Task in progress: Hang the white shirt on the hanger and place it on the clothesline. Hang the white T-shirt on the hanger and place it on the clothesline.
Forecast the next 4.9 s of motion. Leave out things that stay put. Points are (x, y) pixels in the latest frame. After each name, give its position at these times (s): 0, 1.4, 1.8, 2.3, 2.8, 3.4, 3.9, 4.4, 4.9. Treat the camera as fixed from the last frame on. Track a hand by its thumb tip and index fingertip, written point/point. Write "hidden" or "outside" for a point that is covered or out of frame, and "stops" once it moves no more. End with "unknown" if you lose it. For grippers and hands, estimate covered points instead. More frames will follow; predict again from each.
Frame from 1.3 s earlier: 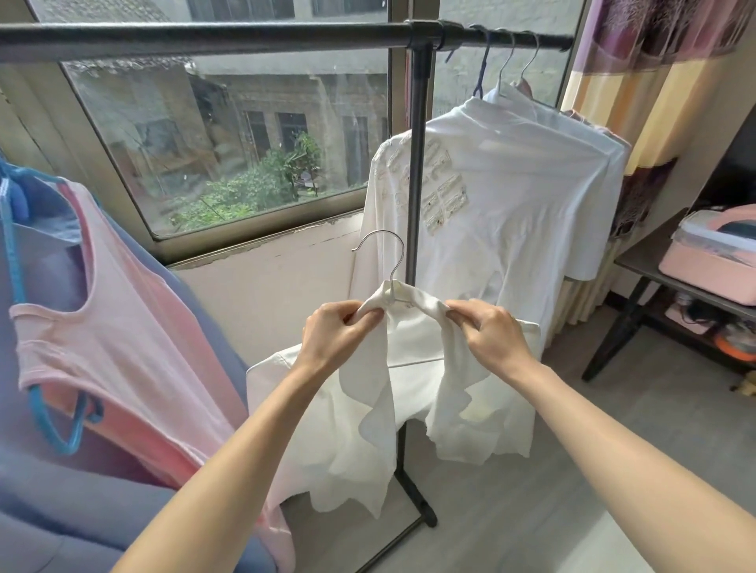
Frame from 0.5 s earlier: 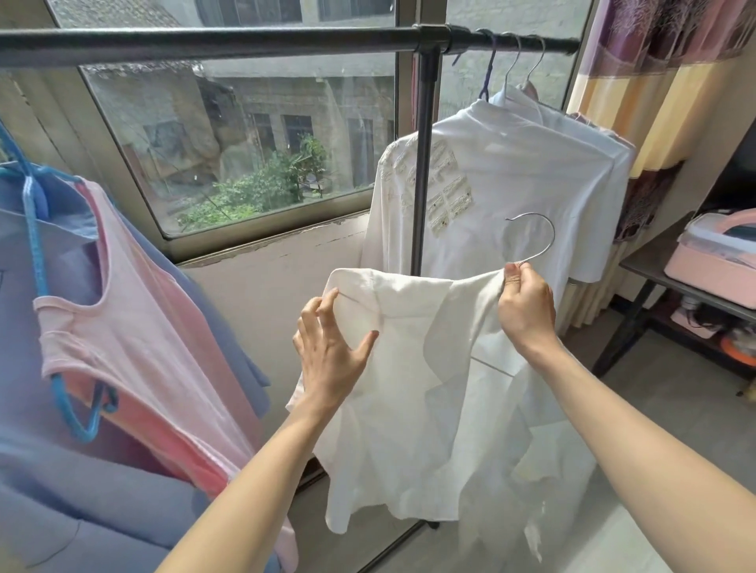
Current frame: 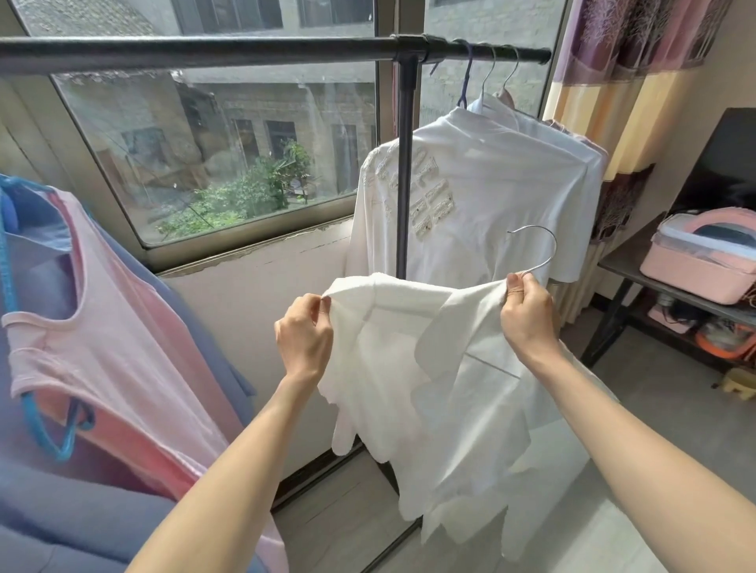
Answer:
white collared shirt: (455, 402) (394, 381) (374, 360) (369, 354) (341, 313) (192, 265) (370, 282) stops
silver wire hanger: (520, 273) (411, 244) (369, 227) (376, 208) (322, 139) (113, 70) (77, 81) (39, 92) hidden
white long-sleeved T-shirt with pale lettering: (461, 207) (461, 207) (461, 207) (461, 207) (461, 207) (461, 207) (461, 207) (468, 193) (512, 163)
left hand: (319, 298)/(325, 310) (376, 281)/(361, 301) (335, 262)/(332, 286) (340, 242)/(315, 261) (281, 190)/(260, 146) outside (57, 42)/outside (396, 112)/(391, 87) (435, 148)/(429, 131)
right hand: (514, 271)/(507, 292) (446, 314)/(484, 291) (448, 307)/(436, 284) (454, 248)/(446, 227) (365, 176)/(367, 186) (173, 110)/(186, 125) (159, 154)/(189, 193) (471, 136)/(461, 128) (500, 124)/(493, 131)

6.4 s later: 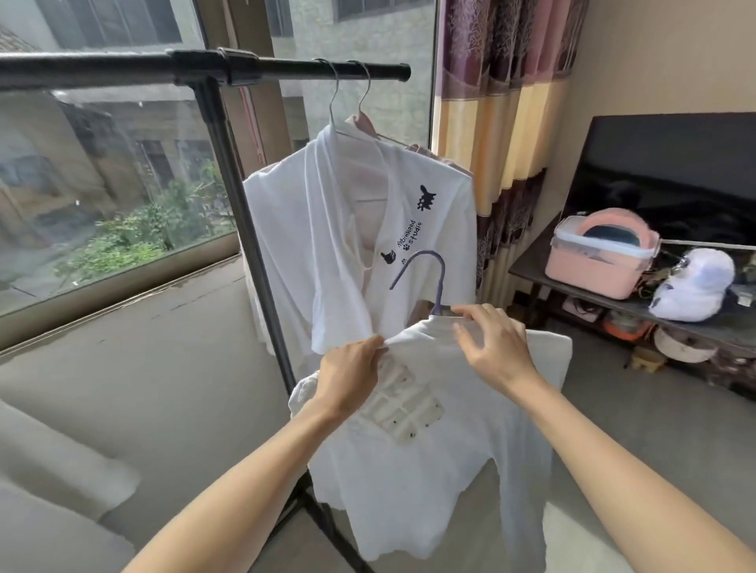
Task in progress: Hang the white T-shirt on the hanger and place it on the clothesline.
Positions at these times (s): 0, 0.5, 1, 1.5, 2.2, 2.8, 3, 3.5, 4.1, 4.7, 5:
white long-sleeved T-shirt with pale lettering: (425, 431) (394, 468) (418, 450) (413, 446) (411, 417) (390, 437) (383, 440) (405, 447) (387, 443) (368, 453) (374, 448)
purple hanger: (438, 305) (428, 322) (470, 310) (433, 345) (434, 316) (466, 328) (461, 327) (434, 336) (403, 342) (378, 359) (356, 353)
left hand: (378, 340)/(376, 351) (396, 387)/(380, 408) (421, 377)/(415, 350) (372, 349)/(357, 369) (344, 365)/(347, 334) (280, 358)/(295, 348) (295, 372)/(302, 374) (339, 369)/(318, 387) (356, 364)/(360, 366) (338, 370)/(338, 369) (330, 361)/(322, 391)
right hand: (452, 324)/(451, 313) (423, 324)/(422, 350) (439, 304)/(417, 320) (421, 350)/(440, 361) (420, 317)/(425, 336) (452, 330)/(460, 354) (448, 326)/(451, 346) (418, 338)/(423, 358) (420, 334)/(406, 335) (440, 367)/(438, 388) (445, 333)/(438, 339)

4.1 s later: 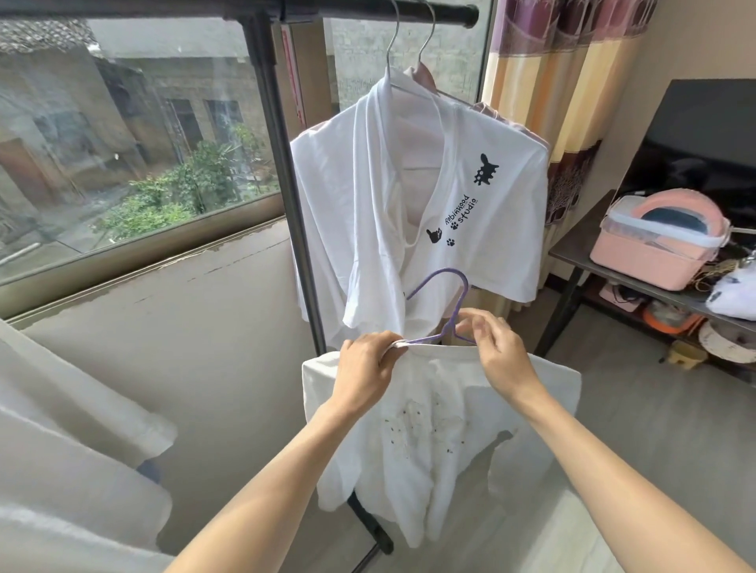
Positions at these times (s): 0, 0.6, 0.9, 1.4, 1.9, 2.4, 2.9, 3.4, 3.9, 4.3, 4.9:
white long-sleeved T-shirt with pale lettering: (431, 425) (408, 432) (418, 430) (407, 432) (422, 422) (395, 433) (398, 442) (408, 429) (427, 422) (437, 429) (410, 417)
purple hanger: (452, 321) (424, 337) (401, 329) (411, 308) (378, 292) (383, 298) (382, 293) (434, 306) (494, 289) (476, 283) (436, 279)
left hand: (399, 341)/(402, 343) (380, 346)/(379, 345) (372, 336)/(363, 365) (371, 311)/(354, 341) (349, 307)/(352, 321) (346, 317)/(351, 315) (342, 319)/(351, 317) (396, 325)/(397, 321) (319, 341)/(317, 350) (363, 345)/(362, 320) (350, 309)/(338, 329)
right hand: (472, 315)/(455, 315) (486, 351)/(483, 372) (501, 316)/(490, 321) (550, 375)/(534, 368) (537, 331)/(533, 323) (515, 352)/(512, 353) (522, 352)/(516, 345) (425, 308)/(433, 312) (478, 285)/(483, 302) (461, 282)/(466, 300) (510, 299)/(493, 295)

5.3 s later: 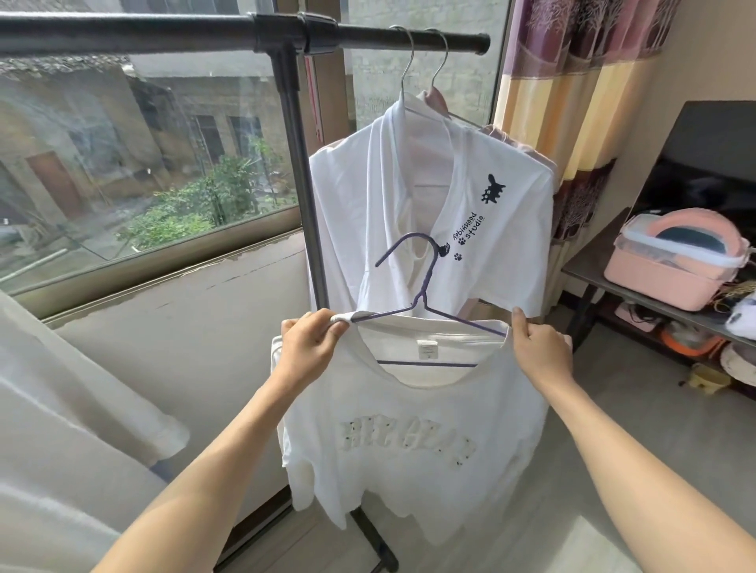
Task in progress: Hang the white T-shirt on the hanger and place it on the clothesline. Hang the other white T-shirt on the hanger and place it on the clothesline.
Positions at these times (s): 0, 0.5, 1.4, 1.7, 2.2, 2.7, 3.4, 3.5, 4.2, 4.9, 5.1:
white long-sleeved T-shirt with pale lettering: (411, 431) (429, 441) (397, 279) (372, 282) (378, 295) stops
purple hanger: (422, 295) (450, 294) (379, 72) (354, 91) (346, 118) stops
white T-shirt with black print: (428, 219) (428, 219) (428, 219) (428, 219) (476, 240) (496, 206) (571, 364) (575, 396) (654, 465) (661, 429) (666, 427)
white wire hanger: (402, 91) (402, 91) (402, 91) (402, 91) (408, 103) (449, 55) (588, 229) (588, 260) (712, 323) (701, 327) (721, 315)
left hand: (343, 315)/(333, 331) (361, 330)/(354, 319) (265, 50)/(245, 6) (261, 57)/(240, 24) (262, 57)/(238, 24) (299, 61)/(271, 12) (552, 304)/(566, 280) (557, 331)/(564, 303) (582, 366)/(576, 369) (581, 285)/(576, 292) (595, 273)/(585, 278)
right hand: (519, 307)/(511, 342) (443, 306)/(438, 321) (385, 80)/(380, 99) (357, 104)/(356, 115) (426, 123)/(437, 111) (476, 86)/(470, 102) (602, 280)/(626, 298) (613, 314)/(621, 331) (745, 371)/(730, 376) (697, 330)/(707, 360) (723, 324)/(715, 325)

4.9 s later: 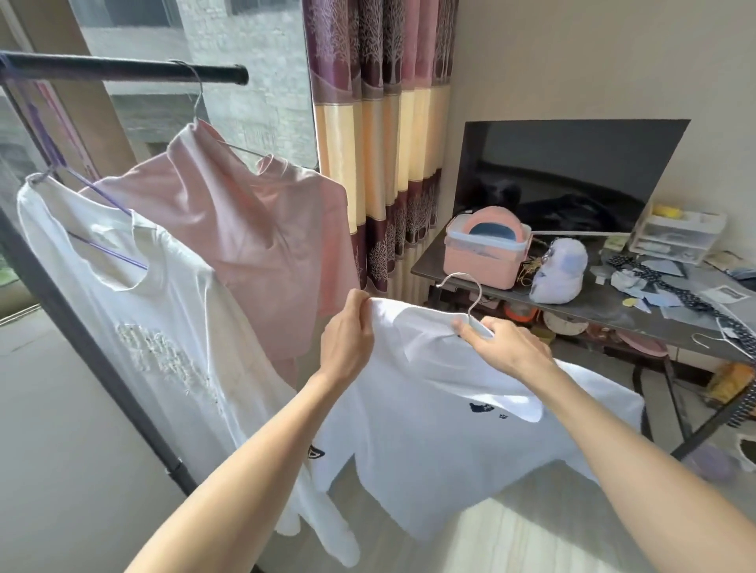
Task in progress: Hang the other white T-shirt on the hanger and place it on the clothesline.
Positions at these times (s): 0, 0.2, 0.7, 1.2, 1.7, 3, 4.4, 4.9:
white T-shirt with black print: (449, 413) (449, 410) (419, 384) (417, 389) (426, 396) (423, 405) (453, 415) (471, 413)
white wire hanger: (469, 314) (479, 300) (505, 269) (489, 267) (504, 269) (440, 262) (530, 259) (550, 265)
left hand: (364, 299)/(365, 306) (369, 287)/(367, 292) (374, 252)/(367, 255) (334, 253)/(339, 256) (364, 285)/(351, 300) (349, 282)/(352, 293) (360, 316)/(356, 315) (386, 316)/(372, 310)
right hand: (455, 321)/(474, 342) (475, 311)/(475, 311) (501, 285)/(489, 294) (490, 282)/(474, 285) (501, 280)/(491, 290) (552, 318)/(541, 313) (520, 262)/(512, 279) (547, 268)/(535, 286)

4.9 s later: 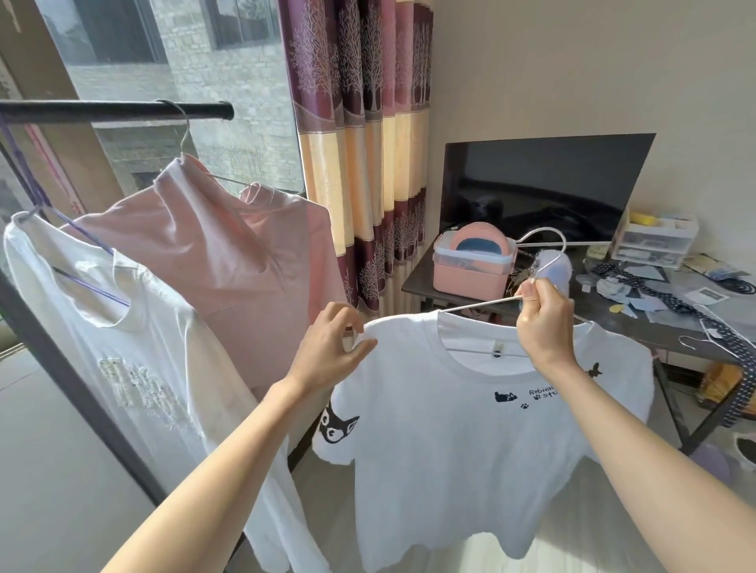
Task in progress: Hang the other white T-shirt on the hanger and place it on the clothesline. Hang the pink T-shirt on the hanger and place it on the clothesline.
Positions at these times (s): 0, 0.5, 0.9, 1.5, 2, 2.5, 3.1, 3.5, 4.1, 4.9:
white T-shirt with black print: (467, 431) (451, 425) (409, 399) (216, 270) (196, 295) (216, 342) stops
white wire hanger: (532, 280) (492, 286) (344, 230) (19, 36) outside (79, 181) stops
pink T-shirt: (236, 266) (236, 266) (236, 266) (236, 266) (236, 266) (260, 244) (274, 224) (376, 335) (479, 381) (488, 429)
pale metal hanger: (182, 152) (182, 152) (182, 152) (182, 152) (182, 152) (183, 151) (236, 86) (341, 219) (498, 249) (533, 306)
left hand: (377, 338)/(363, 332) (365, 319)/(375, 309) (287, 231)/(276, 216) outside outside (101, 102)/(74, 70) (131, 131)/(103, 89) (294, 158)/(283, 139) (447, 334)/(445, 350) (383, 285)/(384, 288)
right hand: (530, 282)/(520, 300) (482, 288)/(483, 307) (348, 243)/(367, 270) (140, 118)/(147, 138) (100, 174)/(105, 190) (206, 156)/(207, 162) (277, 133)/(272, 143) (358, 241)/(355, 257) (473, 276)/(499, 303) (520, 317)/(524, 338)

